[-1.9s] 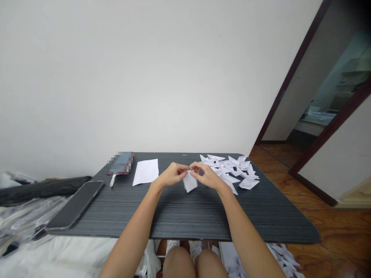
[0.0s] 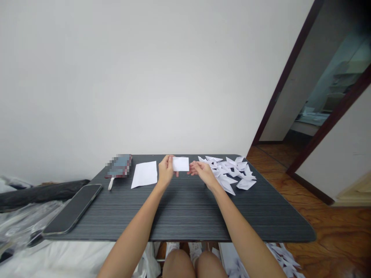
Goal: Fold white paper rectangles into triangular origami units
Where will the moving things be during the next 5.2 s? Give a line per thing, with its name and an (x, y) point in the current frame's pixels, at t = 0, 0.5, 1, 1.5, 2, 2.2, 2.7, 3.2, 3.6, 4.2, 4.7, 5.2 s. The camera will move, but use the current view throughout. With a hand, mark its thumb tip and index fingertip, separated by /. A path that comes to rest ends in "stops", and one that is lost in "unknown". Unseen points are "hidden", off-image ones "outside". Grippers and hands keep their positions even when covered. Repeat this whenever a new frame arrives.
white folded origami paper: (181, 164) (193, 167) (191, 165) (192, 168) (192, 171) (191, 168) (192, 169) (194, 169) (192, 169) (191, 170) (193, 173) (194, 174)
left hand: (173, 157)/(177, 159) (186, 170)/(189, 164) (184, 165)/(186, 165) (185, 166)/(187, 162) (189, 169)/(190, 164) (187, 167)/(187, 158) (189, 168)/(186, 157) (183, 170)/(190, 162) (184, 172)/(188, 168) (183, 162)/(186, 177) (186, 167)/(189, 171) (188, 169)/(187, 176)
right hand: (192, 163)/(190, 167) (196, 162)/(196, 166) (191, 171)/(190, 162) (195, 163)/(196, 166) (193, 165)/(197, 167) (195, 163)/(202, 154) (192, 168)/(200, 151) (196, 169)/(195, 156) (194, 168)/(193, 158) (192, 171)/(188, 175) (194, 172)/(188, 171) (195, 170)/(191, 172)

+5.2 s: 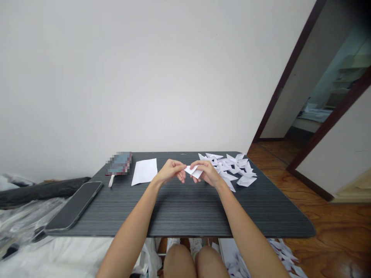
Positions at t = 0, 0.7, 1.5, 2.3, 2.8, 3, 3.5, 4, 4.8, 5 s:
white folded origami paper: (194, 171) (191, 173) (191, 166) (187, 180) (190, 180) (188, 175) (185, 174) stops
left hand: (188, 166)/(186, 173) (187, 169)/(186, 175) (185, 162)/(187, 163) (186, 173)/(187, 170) (191, 184)/(191, 179) (189, 179)/(189, 177) (189, 177)/(187, 177) (186, 176)/(188, 177) (178, 172)/(178, 174) (178, 172)/(178, 173)
right hand: (195, 167)/(191, 169) (190, 168)/(189, 172) (191, 165)/(189, 162) (189, 175)/(188, 171) (191, 173)/(188, 175) (190, 177)/(184, 176) (189, 177)/(182, 175) (189, 176)/(184, 176) (191, 172)/(192, 175) (191, 172)/(192, 174)

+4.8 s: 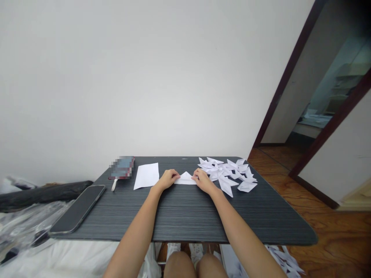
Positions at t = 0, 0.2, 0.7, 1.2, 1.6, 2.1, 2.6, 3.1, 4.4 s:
left hand: (180, 177)/(180, 178) (180, 177)/(180, 178) (181, 180)/(189, 179) (177, 182)/(180, 184) (180, 180)/(180, 181) (179, 178)/(180, 177) (181, 182)/(181, 184) (179, 178)/(181, 176) (178, 181)/(180, 181)

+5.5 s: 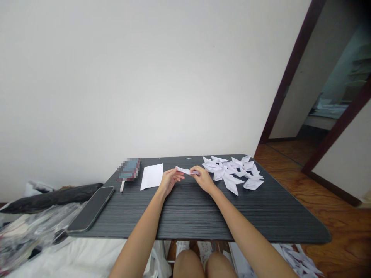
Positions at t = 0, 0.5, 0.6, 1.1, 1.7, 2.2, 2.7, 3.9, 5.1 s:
white folded origami paper: (184, 171) (187, 172) (186, 172) (186, 174) (189, 173) (189, 168) (188, 176) (186, 179) (193, 174)
left hand: (178, 168)/(181, 172) (180, 171)/(181, 172) (179, 171)/(181, 171) (179, 171)/(181, 173) (181, 172)/(182, 171) (180, 171)/(181, 172) (181, 177)/(182, 181) (184, 189)/(184, 190) (190, 172)/(192, 175)
right hand: (191, 174)/(190, 174) (198, 171)/(196, 159) (199, 170)/(195, 163) (197, 172)/(194, 170) (199, 172)/(196, 169) (197, 169)/(198, 170) (199, 175)/(197, 176) (198, 183)/(196, 181) (197, 174)/(194, 175)

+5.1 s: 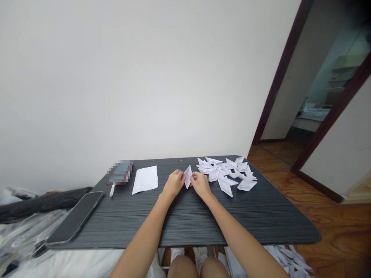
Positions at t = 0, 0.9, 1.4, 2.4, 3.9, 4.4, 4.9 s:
left hand: (185, 175)/(186, 178) (184, 171)/(183, 170) (188, 176)/(187, 174) (189, 181)/(186, 171) (183, 174)/(183, 169) (182, 174)/(182, 173) (183, 174)/(182, 174)
right hand: (191, 177)/(188, 178) (191, 175)/(187, 175) (190, 174)/(189, 176) (190, 179)/(190, 173) (193, 173)/(193, 171) (192, 173)/(195, 174) (191, 175)/(190, 175)

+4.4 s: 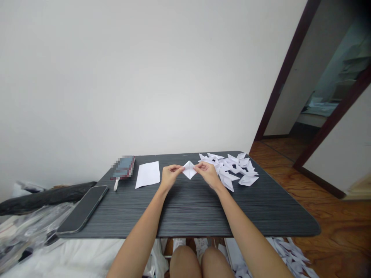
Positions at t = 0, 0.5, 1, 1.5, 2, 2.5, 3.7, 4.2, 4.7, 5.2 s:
left hand: (184, 169)/(184, 168) (184, 169)/(184, 169) (186, 169)/(186, 169) (185, 169)/(183, 166) (185, 171)/(187, 167) (188, 173)/(187, 179) (188, 173)/(188, 177) (188, 173)/(188, 183) (192, 177)/(195, 175) (191, 175)/(191, 171)
right hand: (193, 168)/(196, 169) (192, 170)/(192, 170) (192, 169)/(192, 171) (193, 169)/(195, 167) (195, 170)/(193, 168) (192, 172)/(194, 177) (192, 172)/(191, 172) (192, 169)/(191, 172) (189, 174)/(190, 168) (190, 172)/(186, 166)

